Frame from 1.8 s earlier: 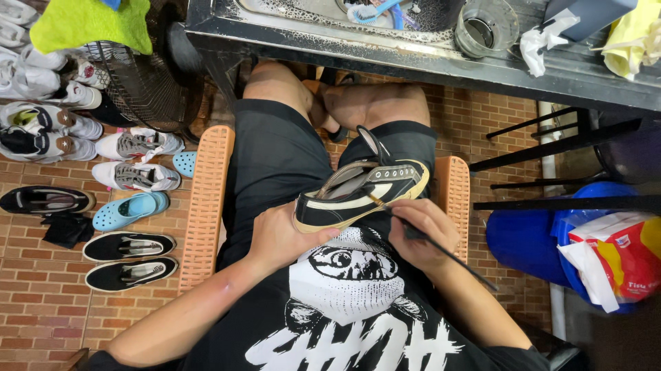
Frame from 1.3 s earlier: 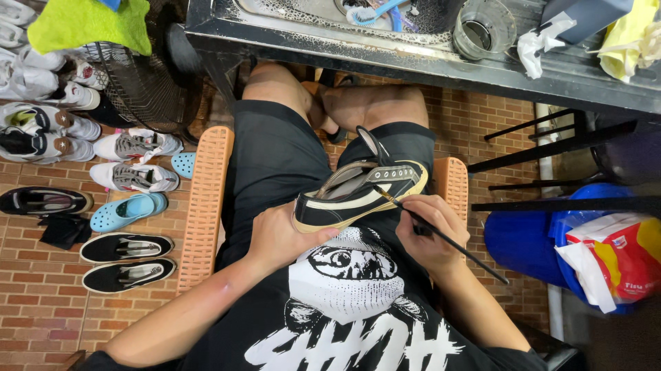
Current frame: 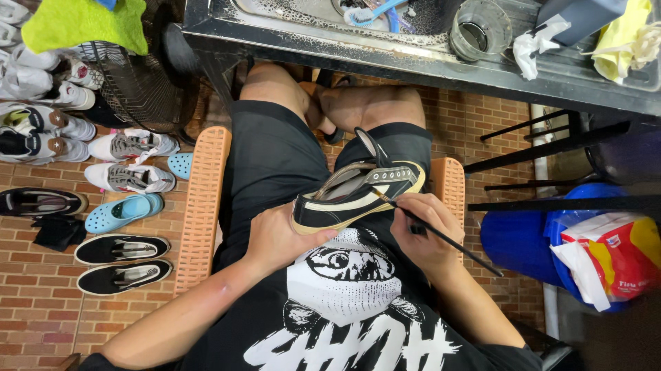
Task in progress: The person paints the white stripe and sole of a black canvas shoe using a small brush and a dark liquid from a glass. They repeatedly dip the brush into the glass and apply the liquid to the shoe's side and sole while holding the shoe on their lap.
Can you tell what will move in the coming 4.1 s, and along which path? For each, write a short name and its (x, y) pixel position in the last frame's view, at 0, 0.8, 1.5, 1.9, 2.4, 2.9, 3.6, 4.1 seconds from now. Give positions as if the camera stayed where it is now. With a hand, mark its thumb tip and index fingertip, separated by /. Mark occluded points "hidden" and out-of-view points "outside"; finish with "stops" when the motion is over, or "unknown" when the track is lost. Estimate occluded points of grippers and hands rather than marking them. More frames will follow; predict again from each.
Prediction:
thin black paintbrush: (435, 231) (428, 237) (425, 234) (439, 234) (424, 241) (431, 237) (440, 228) (438, 232)
right hand: (395, 203)/(395, 203) (387, 209)/(389, 207) (392, 204)/(393, 205) (390, 209)/(391, 208) (382, 212)/(385, 213) (391, 206)/(393, 207) (388, 206)/(391, 206) (384, 211)/(386, 208)

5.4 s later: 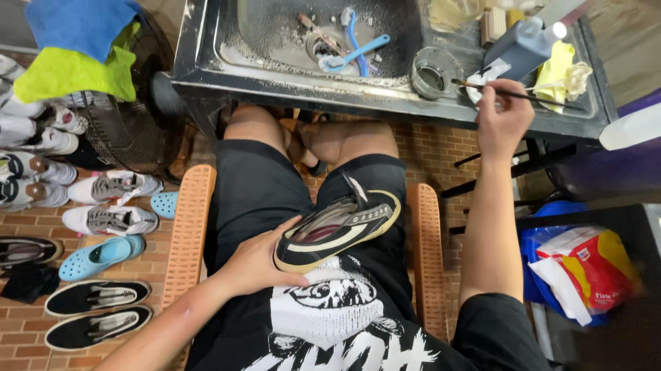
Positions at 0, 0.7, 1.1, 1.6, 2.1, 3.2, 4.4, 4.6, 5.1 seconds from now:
black canvas sneaker with white stripe: (338, 229) (330, 212) (337, 212) stops
thin black paintbrush: (516, 96) (504, 77) (476, 235) (426, 263) (431, 254) (437, 249) (423, 260) (426, 256) (427, 253)
left hand: (307, 283)/(299, 214) (314, 261)/(296, 208) (330, 267)/(303, 216) stops
right hand: (492, 88)/(489, 88) (477, 77)/(472, 80) (455, 210)/(445, 210) (384, 243)/(387, 243) (389, 231)/(392, 230) (391, 227)/(394, 226) (383, 233)/(384, 232) (389, 227)/(392, 224) (387, 230)/(388, 228)

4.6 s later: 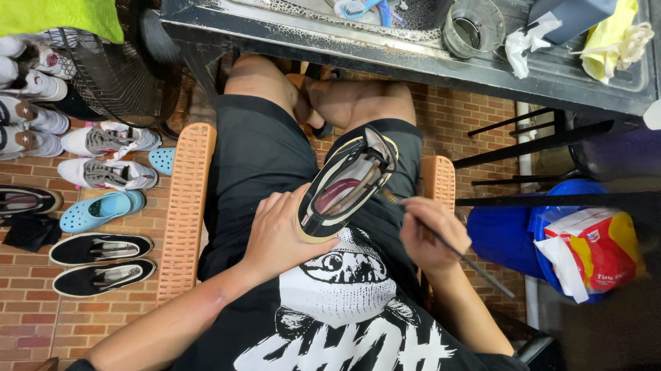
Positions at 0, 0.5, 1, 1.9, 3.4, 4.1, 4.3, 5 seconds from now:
black canvas sneaker with white stripe: (346, 185) (346, 186) (345, 188) (347, 187) (298, 165) (285, 160) (268, 147) (302, 173)
thin black paintbrush: (446, 243) (447, 240) (442, 246) (435, 246) (564, 145) (549, 9) (548, 12) (517, 214)
left hand: (334, 243)/(309, 185) (334, 243)/(308, 187) (334, 242)/(309, 186) (334, 243)/(309, 187) (285, 110)/(317, 129) (260, 151)/(293, 153) (240, 134)/(272, 132) (284, 159)/(278, 152)
right hand: (407, 209)/(410, 205) (404, 211)/(405, 208) (395, 220)/(394, 218) (384, 228)/(385, 225) (532, 114)/(529, 111) (516, 16)/(511, 16) (513, 22)/(508, 20) (458, 188)/(459, 182)

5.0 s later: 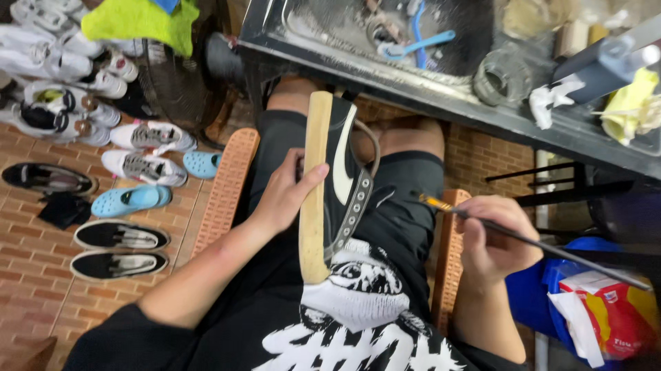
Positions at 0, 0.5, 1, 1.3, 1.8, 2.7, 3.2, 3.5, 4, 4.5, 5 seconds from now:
black canvas sneaker with white stripe: (336, 185) (325, 186) (326, 190) stops
thin black paintbrush: (532, 242) (437, 253) (407, 247) (400, 246) (400, 249) (404, 252) (402, 243) (402, 246) (400, 246) stops
left hand: (323, 170)/(315, 165) (313, 161)/(295, 134) (315, 160)/(308, 129) stops
right hand: (480, 213)/(480, 209) (383, 241)/(389, 236) (357, 244)/(360, 240) (351, 242)/(354, 238) (347, 247)/(350, 245) (350, 246)/(353, 246) (352, 241)/(355, 238) (352, 245)/(353, 242) (348, 243)/(348, 239) stops

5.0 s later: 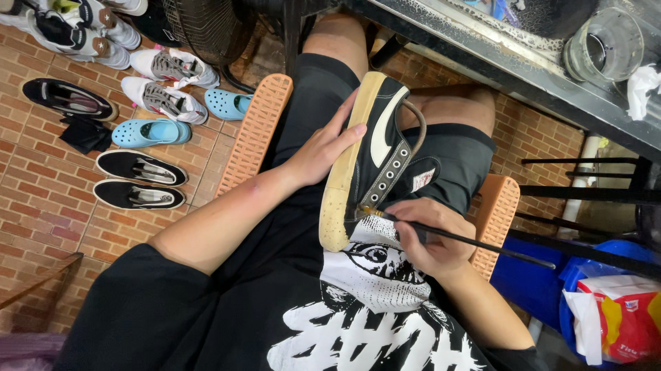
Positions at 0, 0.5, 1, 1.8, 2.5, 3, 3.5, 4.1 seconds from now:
black canvas sneaker with white stripe: (367, 161) (366, 159) (358, 130) (325, 158) (383, 201) (335, 166) (354, 161) (355, 163)
thin black paintbrush: (455, 237) (509, 282) outside outside outside outside (554, 240) (462, 251)
left hand: (367, 123)/(364, 83) (366, 123)/(363, 84) (343, 110)/(329, 68) (281, 131)/(323, 104) (335, 264)/(372, 216) (295, 189)/(336, 189) (317, 176)/(345, 159) (323, 176)/(342, 152)
right hand: (391, 225)/(392, 221) (466, 252)/(467, 236) outside/(485, 362) outside outside outside (516, 190)/(501, 185) (388, 218)/(392, 218)

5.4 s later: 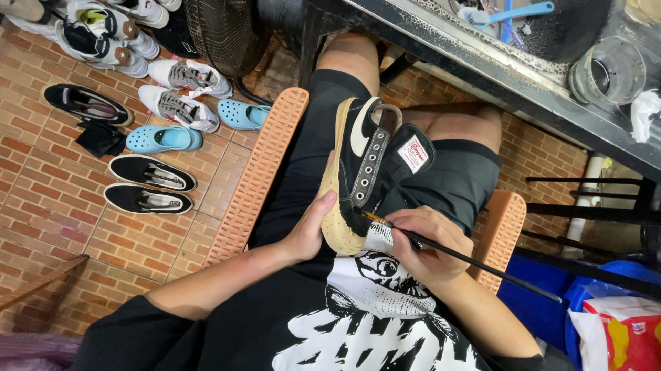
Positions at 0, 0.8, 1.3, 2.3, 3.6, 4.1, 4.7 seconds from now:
thin black paintbrush: (459, 255) (470, 247) (471, 243) (469, 253) (474, 234) (473, 235) (485, 221)
right hand: (390, 228)/(394, 226) (402, 220)/(406, 219) (403, 218)/(408, 217) (400, 223)/(404, 222) (402, 214)/(408, 211) (405, 207)/(409, 207) (410, 201)/(415, 201)

